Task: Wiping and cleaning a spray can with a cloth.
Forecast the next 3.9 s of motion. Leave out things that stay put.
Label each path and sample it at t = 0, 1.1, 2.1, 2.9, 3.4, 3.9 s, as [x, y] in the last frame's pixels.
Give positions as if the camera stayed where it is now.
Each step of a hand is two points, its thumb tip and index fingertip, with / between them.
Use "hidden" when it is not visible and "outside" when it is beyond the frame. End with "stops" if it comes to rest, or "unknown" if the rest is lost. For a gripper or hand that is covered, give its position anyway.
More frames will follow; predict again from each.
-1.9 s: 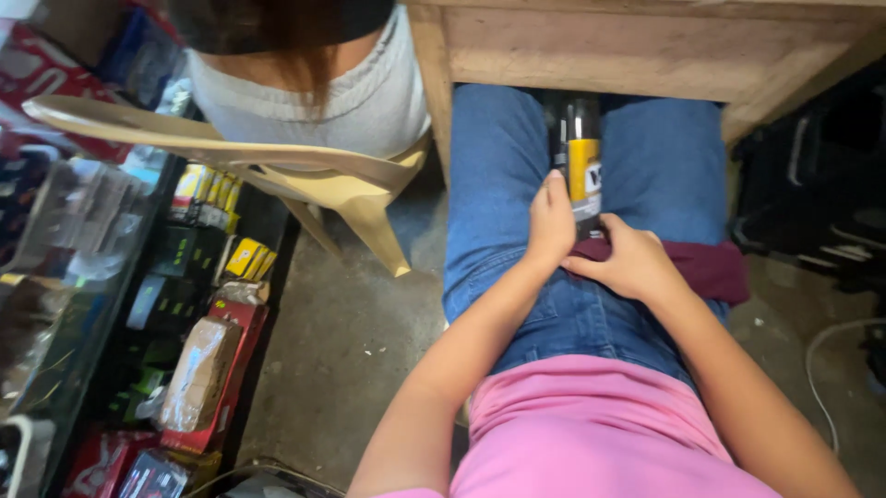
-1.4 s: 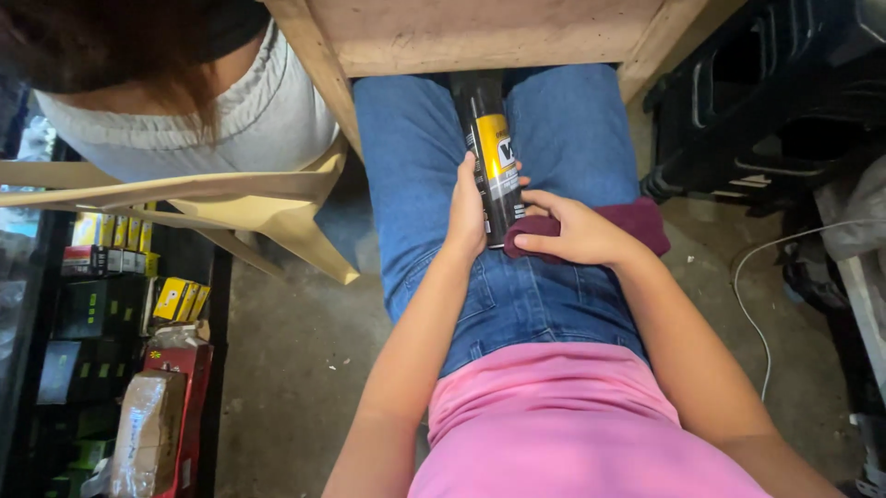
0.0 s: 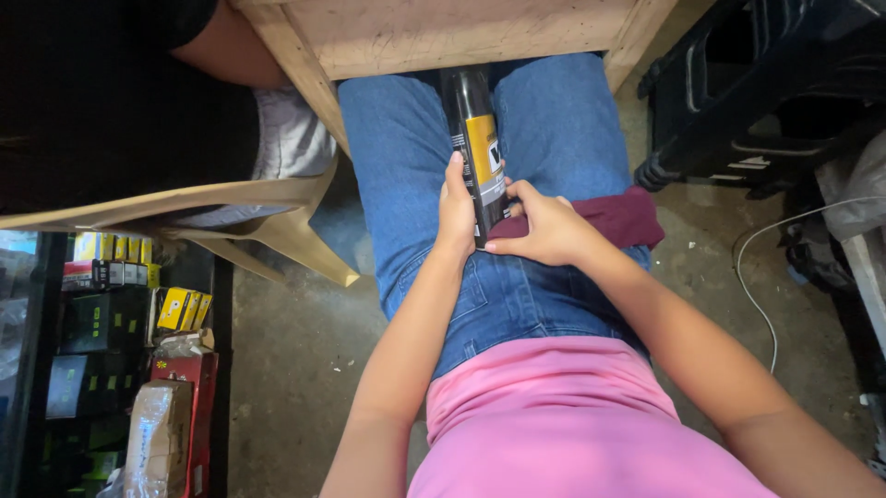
left hand: [461, 147]/[486, 152] [451, 144]/[492, 150] [452, 140]/[496, 155] [435, 143]/[494, 152] [436, 141]/[490, 150] [466, 143]/[506, 163]
right hand: [492, 253]/[509, 200] [497, 250]/[507, 200] [502, 243]/[502, 197] [510, 226]/[497, 199] [530, 228]/[536, 211] [510, 248]/[528, 221]

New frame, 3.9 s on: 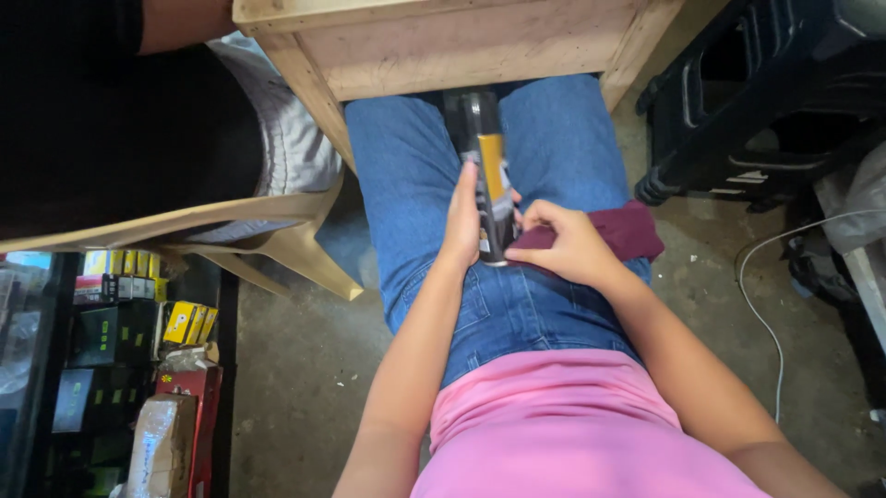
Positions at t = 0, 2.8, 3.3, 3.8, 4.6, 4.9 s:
black and yellow spray can: [487, 176] [547, 232] [547, 232] [547, 232] [549, 232] [535, 240]
maroon cloth: [601, 235] [606, 261] [606, 261] [606, 261] [624, 255] [602, 246]

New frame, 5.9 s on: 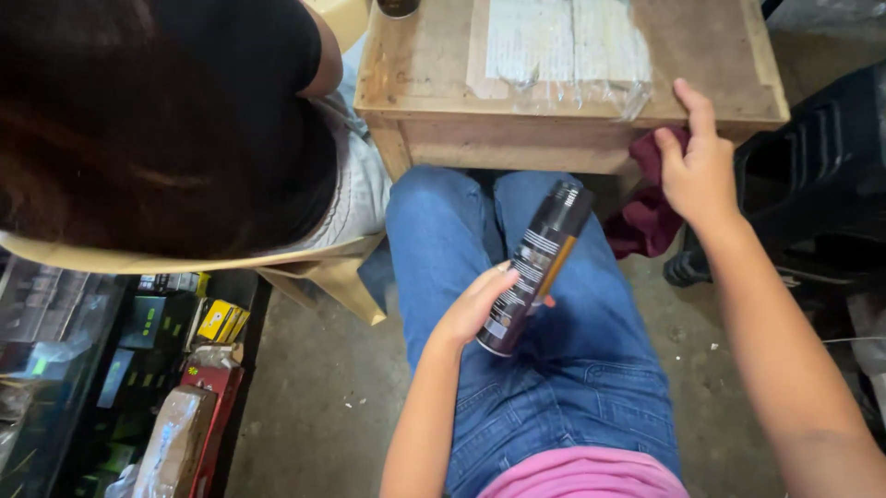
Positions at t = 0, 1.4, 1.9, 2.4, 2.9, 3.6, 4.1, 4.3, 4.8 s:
black and yellow spray can: [536, 267] [528, 287] [523, 290] [547, 281] [550, 271] [594, 292] [569, 285] [566, 282] [559, 283]
maroon cloth: [647, 205] [632, 198] [648, 304] [662, 353] [649, 361] [649, 341] [650, 352] [648, 350] [657, 352]
left hand: [513, 274]/[543, 271] [501, 274]/[550, 274] [497, 276]/[546, 275] [514, 266]/[564, 280] [528, 277]/[553, 261] [581, 309]/[587, 269] [551, 287]/[558, 263] [543, 284]/[554, 262] [528, 275]/[580, 278]
right hand: [664, 139]/[682, 85] [631, 129]/[648, 96] [602, 333]/[619, 323] [599, 385]/[592, 386] [596, 380]/[587, 380] [598, 380]/[599, 361] [587, 371]/[592, 363] [583, 373]/[590, 368] [619, 388]/[625, 375]

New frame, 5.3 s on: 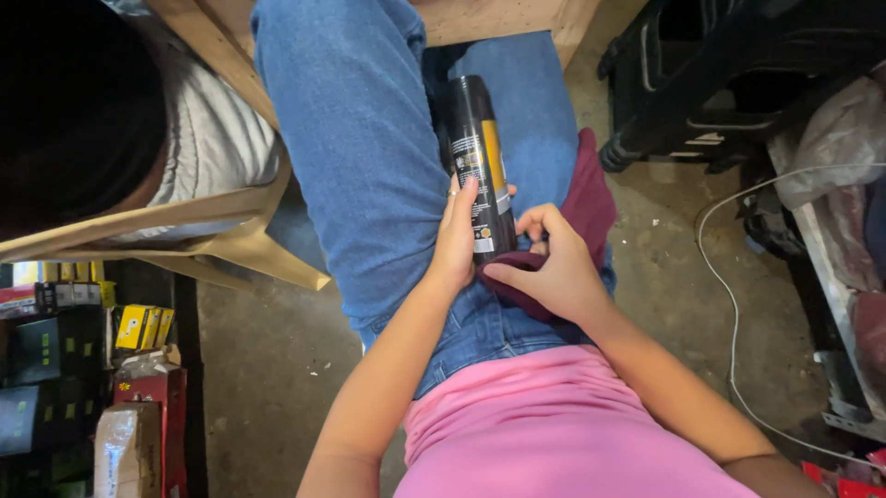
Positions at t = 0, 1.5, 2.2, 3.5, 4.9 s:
left hand: [472, 179]/[475, 159] [491, 178]/[473, 153] [493, 178]/[480, 155] [478, 180]/[487, 167] [480, 180]/[488, 164]
right hand: [492, 271]/[518, 231] [490, 251]/[501, 214] [512, 259]/[505, 217] [506, 259]/[525, 248] [504, 253]/[528, 244]

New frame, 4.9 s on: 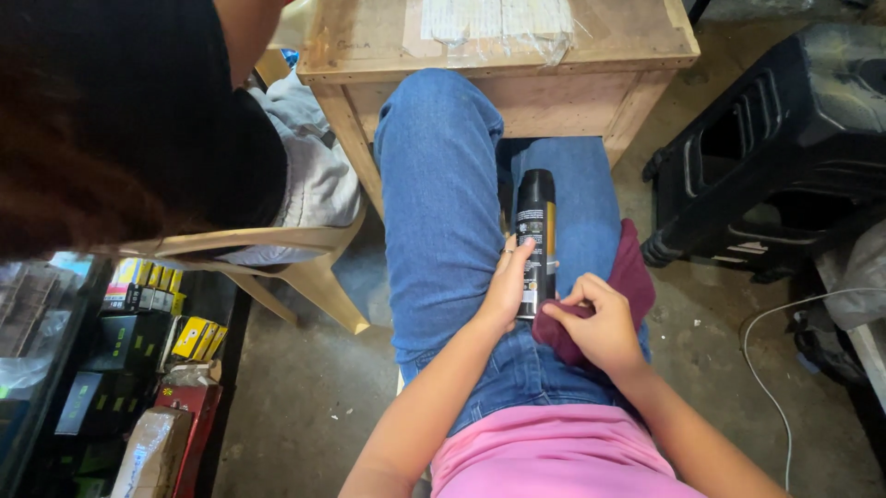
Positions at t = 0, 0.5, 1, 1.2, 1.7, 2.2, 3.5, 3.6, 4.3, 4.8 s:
left hand: [531, 242]/[539, 230] [541, 242]/[545, 229] [525, 239]/[527, 227] [525, 239]/[523, 226] [527, 240]/[519, 228] [542, 237]/[530, 224] [542, 239]/[538, 225] [542, 239]/[537, 225] [550, 238]/[541, 220] [531, 242]/[535, 229]
right hand: [542, 311]/[566, 306] [541, 320]/[560, 312] [544, 313]/[563, 303] [543, 309]/[563, 301] [544, 304]/[567, 301] [552, 294]/[573, 296] [567, 307]/[566, 299] [561, 312]/[564, 301] [551, 311]/[568, 312] [551, 304]/[574, 313]

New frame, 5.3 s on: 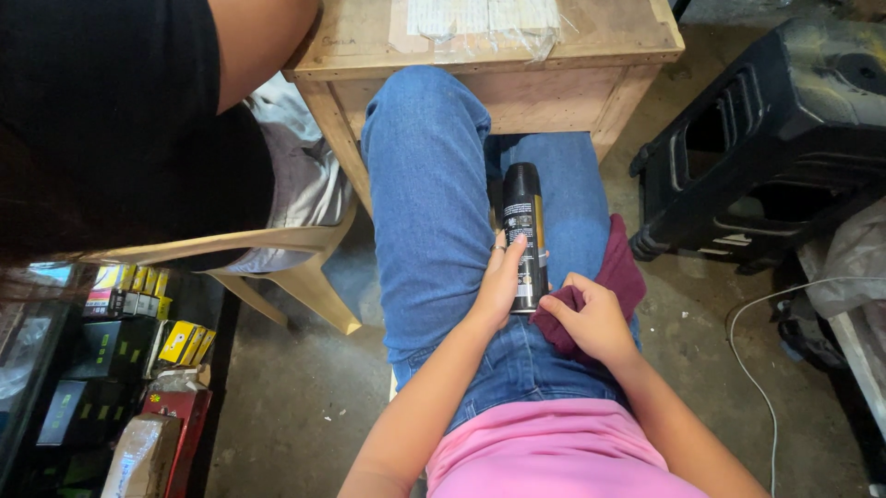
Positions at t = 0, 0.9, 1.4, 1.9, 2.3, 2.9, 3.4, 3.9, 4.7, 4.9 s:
left hand: [520, 239]/[524, 226] [542, 231]/[530, 214] [540, 234]/[538, 216] [541, 231]/[538, 218] [538, 230]/[531, 216] [535, 232]/[531, 218] [536, 231]/[530, 219] [535, 232]/[530, 220] [516, 233]/[524, 223] [518, 230]/[517, 221]
right hand: [541, 298]/[565, 307] [539, 291]/[568, 297] [533, 309]/[562, 309] [537, 307]/[566, 304] [537, 297]/[568, 301] [554, 299]/[555, 295] [571, 284]/[563, 287] [559, 304]/[558, 297] [525, 309]/[548, 311] [521, 307]/[544, 309]

